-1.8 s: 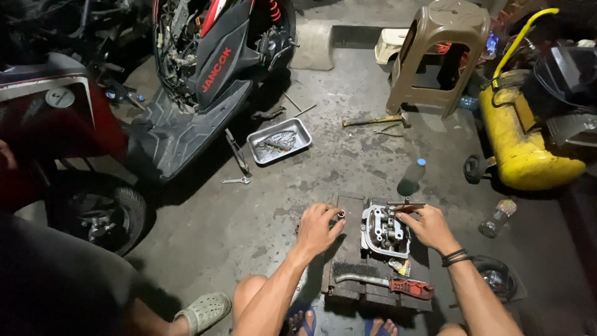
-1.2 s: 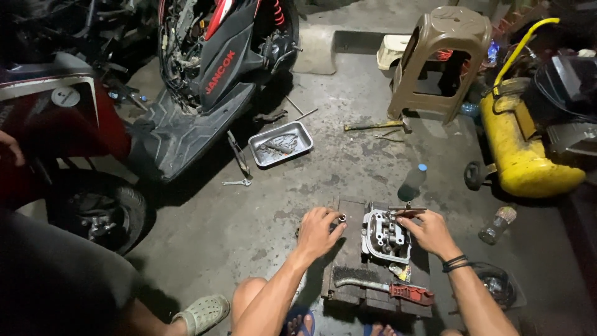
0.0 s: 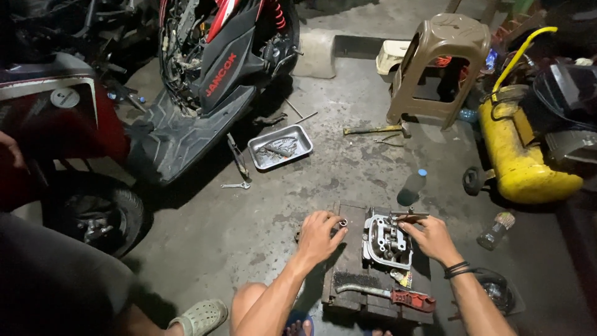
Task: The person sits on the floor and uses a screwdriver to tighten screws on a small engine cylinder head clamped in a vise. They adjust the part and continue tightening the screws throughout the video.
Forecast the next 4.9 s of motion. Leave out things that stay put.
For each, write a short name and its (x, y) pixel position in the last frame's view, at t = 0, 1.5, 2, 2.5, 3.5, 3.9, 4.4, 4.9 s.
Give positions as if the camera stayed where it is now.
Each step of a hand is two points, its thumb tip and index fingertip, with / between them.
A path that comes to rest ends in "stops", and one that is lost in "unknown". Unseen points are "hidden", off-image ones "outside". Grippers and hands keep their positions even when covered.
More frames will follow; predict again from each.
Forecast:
left hand: (346, 230)/(342, 221) (371, 237)/(369, 226) (366, 233)/(363, 223) (362, 231)/(358, 223) (390, 238)/(391, 225) (395, 234)/(393, 226) (402, 230)/(392, 231) (401, 229)/(392, 219)
right hand: (402, 226)/(404, 222) (392, 231)/(395, 225) (394, 231)/(395, 223) (394, 240)/(395, 223) (395, 231)/(401, 222) (403, 228)/(406, 226) (411, 225)/(412, 223) (411, 229)/(412, 226)

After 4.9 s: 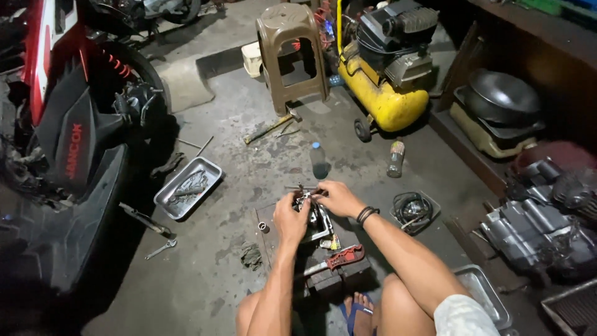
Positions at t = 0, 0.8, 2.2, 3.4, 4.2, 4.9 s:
left hand: (310, 203)/(300, 199) (308, 204)/(305, 197) (310, 201)/(304, 200) (309, 202)/(304, 200) (290, 211)/(289, 204) (290, 214)/(288, 208)
right hand: (316, 199)/(317, 195) (313, 196)/(311, 197) (308, 205)/(314, 200) (306, 205)/(311, 196) (301, 195)/(305, 196) (303, 194)/(307, 192)

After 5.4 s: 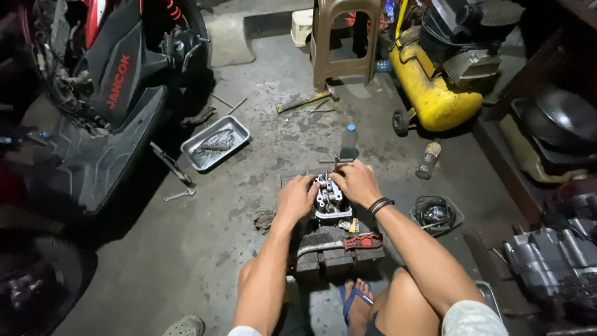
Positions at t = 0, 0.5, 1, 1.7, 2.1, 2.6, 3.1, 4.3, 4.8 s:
left hand: (316, 185)/(316, 178) (317, 185)/(316, 178) (320, 185)/(320, 177) (320, 186)/(318, 179) (327, 188)/(322, 176) (327, 188)/(321, 176) (327, 192)/(315, 167) stops
right hand: (331, 176)/(337, 175) (334, 170)/(343, 173) (334, 174)/(347, 178) (345, 168)/(342, 170) (345, 164)/(342, 167) (342, 173)/(344, 174) (345, 175)/(348, 176) (348, 171)/(350, 178) (344, 175)/(349, 180)

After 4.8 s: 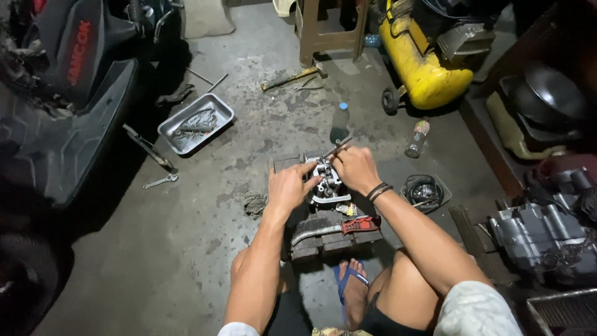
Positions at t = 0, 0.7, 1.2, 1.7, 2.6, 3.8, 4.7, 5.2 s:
left hand: (318, 179)/(315, 165) (315, 177)/(313, 163) (313, 176)/(313, 161) (312, 179)/(311, 163) (310, 178)/(304, 150) (313, 179)/(311, 162) (311, 180)/(308, 152) (311, 178)/(308, 153)
right hand: (334, 158)/(340, 163) (328, 155)/(334, 160) (326, 152)/(336, 156) (321, 152)/(337, 157) (322, 153)/(333, 158) (324, 154)/(334, 159) (322, 152)/(334, 158) (324, 147)/(337, 158)

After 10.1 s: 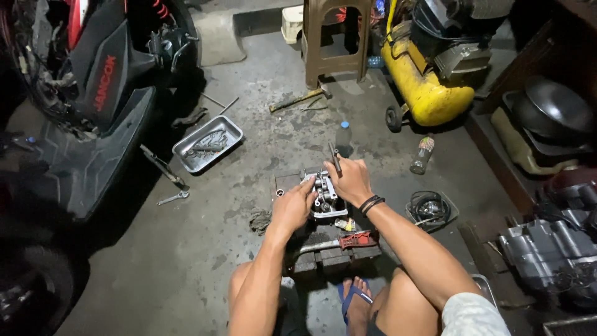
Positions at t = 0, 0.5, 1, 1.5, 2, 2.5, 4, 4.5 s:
left hand: (314, 195)/(314, 179) (314, 194)/(313, 177) (314, 192)/(313, 175) (314, 192)/(313, 175) (312, 192)/(312, 176) (311, 192)/(311, 176) (309, 190)/(301, 165) (311, 190)/(309, 179)

